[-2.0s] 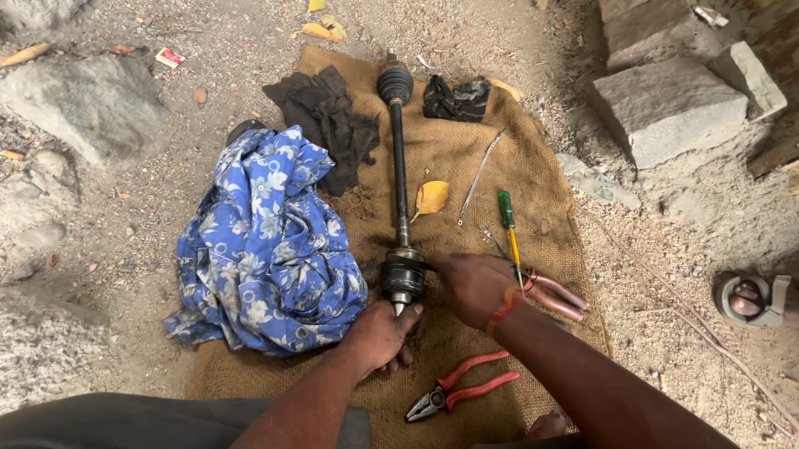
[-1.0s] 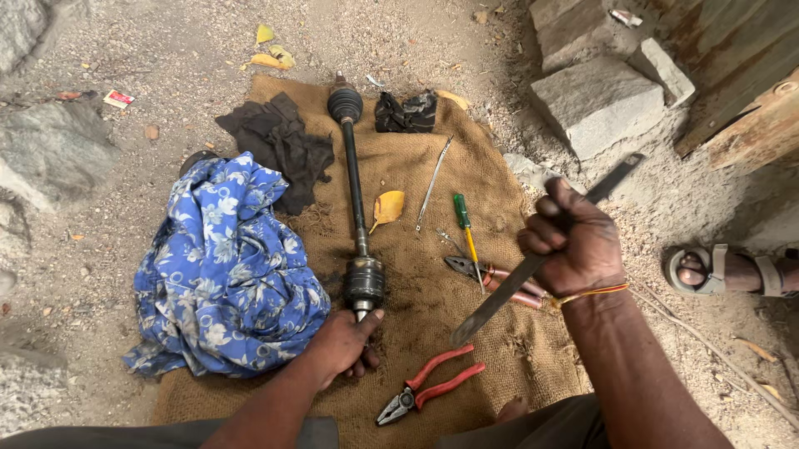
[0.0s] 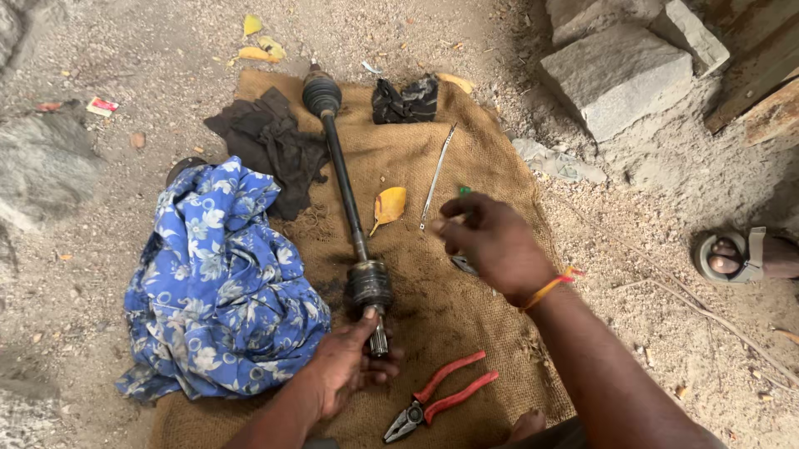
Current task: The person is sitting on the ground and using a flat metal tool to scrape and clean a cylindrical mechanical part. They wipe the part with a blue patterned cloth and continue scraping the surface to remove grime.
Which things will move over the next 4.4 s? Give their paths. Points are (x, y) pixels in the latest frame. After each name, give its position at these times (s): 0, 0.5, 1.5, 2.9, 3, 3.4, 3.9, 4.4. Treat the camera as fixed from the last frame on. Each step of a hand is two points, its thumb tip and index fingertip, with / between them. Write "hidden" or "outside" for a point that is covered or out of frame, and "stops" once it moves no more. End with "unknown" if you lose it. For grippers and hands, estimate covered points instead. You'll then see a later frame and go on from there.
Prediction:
flat metal hacksaw blade: (480, 263) (470, 288) (424, 272) (420, 286) (459, 292) (420, 291) (498, 284) (487, 287)
left hand: (372, 314)/(384, 338) (388, 331)/(366, 364) (388, 333)/(368, 358) (389, 334)/(372, 356) (390, 336)/(374, 356) (389, 334)/(376, 357) (383, 329)/(371, 356) (377, 328)/(369, 350)
right hand: (431, 223)/(448, 215) (420, 277)/(418, 266) (384, 293)/(380, 281) (392, 309)/(388, 292) (419, 301)/(405, 289) (378, 300)/(378, 293) (438, 283)/(437, 287) (428, 281)/(416, 280)

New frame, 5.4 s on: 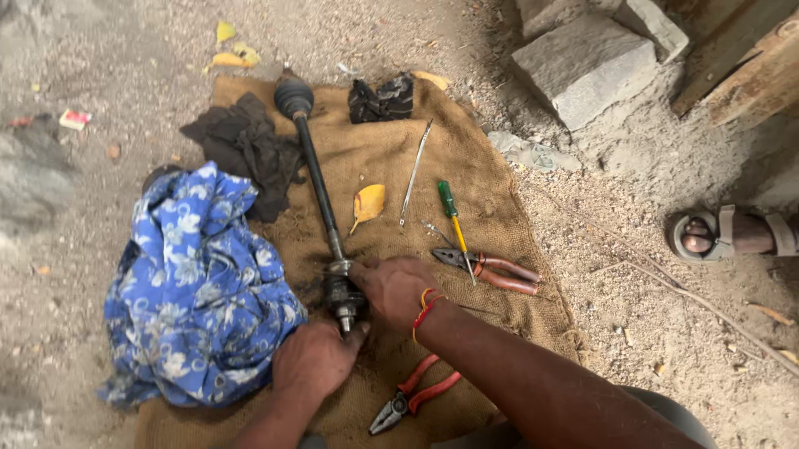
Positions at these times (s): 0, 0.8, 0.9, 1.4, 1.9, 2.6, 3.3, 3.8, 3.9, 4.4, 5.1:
black CV axle shaft: (325, 208) (300, 221) (299, 220) (299, 224) (302, 225) (314, 218) (319, 219) (317, 219) (318, 218) (312, 219) (299, 221)
flat metal hacksaw blade: (418, 297) (391, 285) (399, 287) (408, 276) (404, 280) (492, 288) (482, 315) stops
left hand: (365, 328)/(338, 350) (351, 333)/(335, 358) (351, 332)/(334, 357) (356, 338)/(333, 362) (358, 339)/(337, 357) (360, 339)/(339, 355) (362, 335)/(341, 353) (361, 334)/(342, 352) (360, 335)/(341, 353) (357, 329)/(343, 353) (349, 327)/(339, 352)
right hand: (372, 302)/(357, 277) (348, 302)/(335, 286) (351, 302)/(333, 282) (373, 287)/(363, 278) (360, 297)/(346, 285) (427, 295)/(420, 290) (419, 328)/(411, 319) stops

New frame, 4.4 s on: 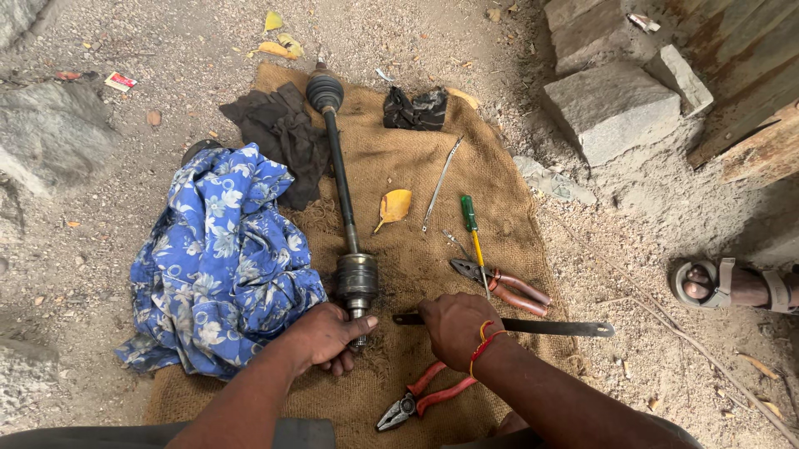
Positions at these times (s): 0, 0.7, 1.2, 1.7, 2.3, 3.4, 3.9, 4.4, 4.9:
flat metal hacksaw blade: (502, 324) (501, 324) (501, 324) (503, 325) (502, 325) (500, 327) (498, 320) (510, 310) (480, 299)
left hand: (376, 319)/(356, 341) (368, 316)/(354, 340) (378, 321)/(350, 345) (374, 325)/(353, 345) (374, 325)/(353, 345) (371, 325)/(352, 346) (375, 319)/(365, 336) (390, 337)/(353, 375) (389, 336)/(364, 358)
right hand: (439, 330)/(432, 317) (437, 329)/(429, 315) (436, 328)/(430, 315) (437, 327)/(432, 315) (439, 334)/(432, 316) (437, 332)/(433, 317) (435, 329)/(431, 314) (445, 299)/(445, 294) (432, 292)/(424, 278)

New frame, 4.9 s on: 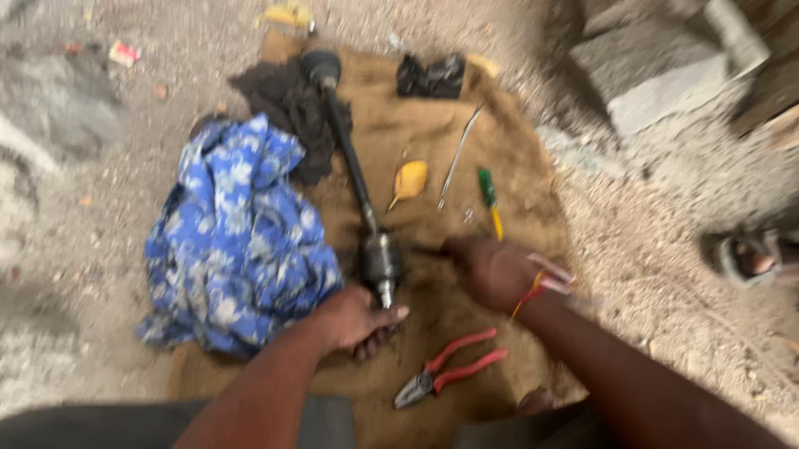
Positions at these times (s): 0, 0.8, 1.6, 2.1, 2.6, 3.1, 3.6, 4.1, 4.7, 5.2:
flat metal hacksaw blade: (502, 274) (474, 265) (466, 267) (508, 263) (449, 367) (446, 365) (441, 358) (444, 345) (443, 344) (430, 318)
left hand: (406, 311)/(381, 332) (407, 312)/(383, 331) (408, 311)/(384, 329) (408, 309)/(383, 328) (407, 306)/(381, 328) (405, 302)/(386, 330) (403, 302)/(389, 325) (402, 306)/(387, 328) (413, 305)/(389, 327) (382, 245)/(351, 264)
right hand: (452, 267)/(443, 253) (432, 257)/(427, 253) (425, 270)/(418, 254) (446, 247)/(443, 234) (410, 304)/(412, 273) (408, 295)/(411, 266) (410, 287)/(413, 258) (410, 292)/(410, 268) (412, 271)/(419, 261) (416, 264)/(406, 260)

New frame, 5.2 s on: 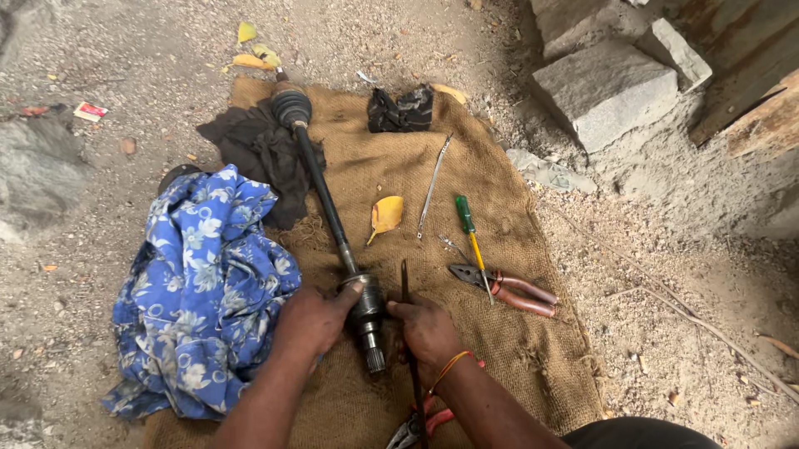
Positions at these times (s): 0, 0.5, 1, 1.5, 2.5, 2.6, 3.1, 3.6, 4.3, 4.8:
flat metal hacksaw blade: (413, 359) (404, 371) (416, 327) (527, 249) (469, 350) (474, 349) (476, 365) (471, 368) (477, 363) (485, 366)
left hand: (357, 289)/(329, 310) (358, 303)/(344, 318) (381, 323)/(337, 314) (388, 316)/(334, 317) (370, 335)/(361, 362) (379, 334)/(368, 359) (386, 333)/(378, 370) stops
right hand: (394, 304)/(384, 299) (370, 314)/(361, 301) (409, 242)/(405, 243) (446, 212)/(507, 168) (374, 312)/(397, 317) (375, 311)/(398, 315) (392, 312)/(390, 294) (381, 312)/(384, 294) (384, 321)/(386, 300) (385, 326)/(387, 305)

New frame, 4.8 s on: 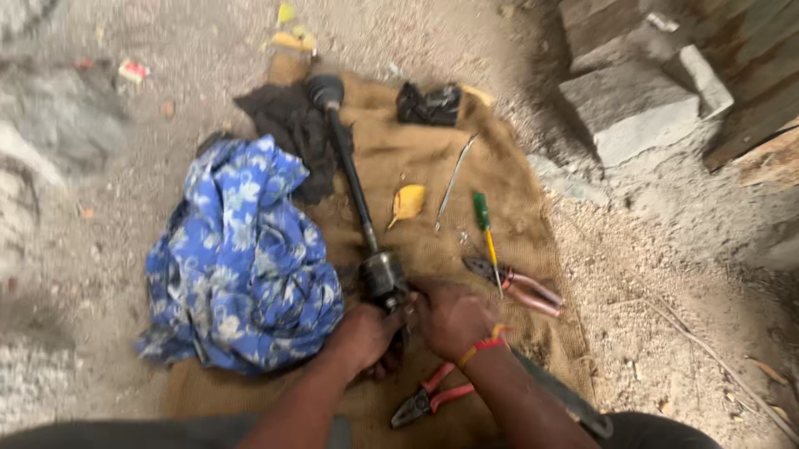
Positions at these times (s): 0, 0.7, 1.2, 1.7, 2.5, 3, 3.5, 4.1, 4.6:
flat metal hacksaw blade: (502, 349) (503, 344) (507, 347) (505, 351) (590, 220) (584, 219) (551, 226) (521, 233) hidden
right hand: (410, 303)/(411, 285) (416, 298)/(414, 283) (415, 300)/(414, 287) (412, 301)/(412, 285) (491, 201)/(607, 154) (489, 203)/(586, 166) (466, 211)/(549, 173) (461, 219)/(512, 186) (437, 235)/(473, 208)

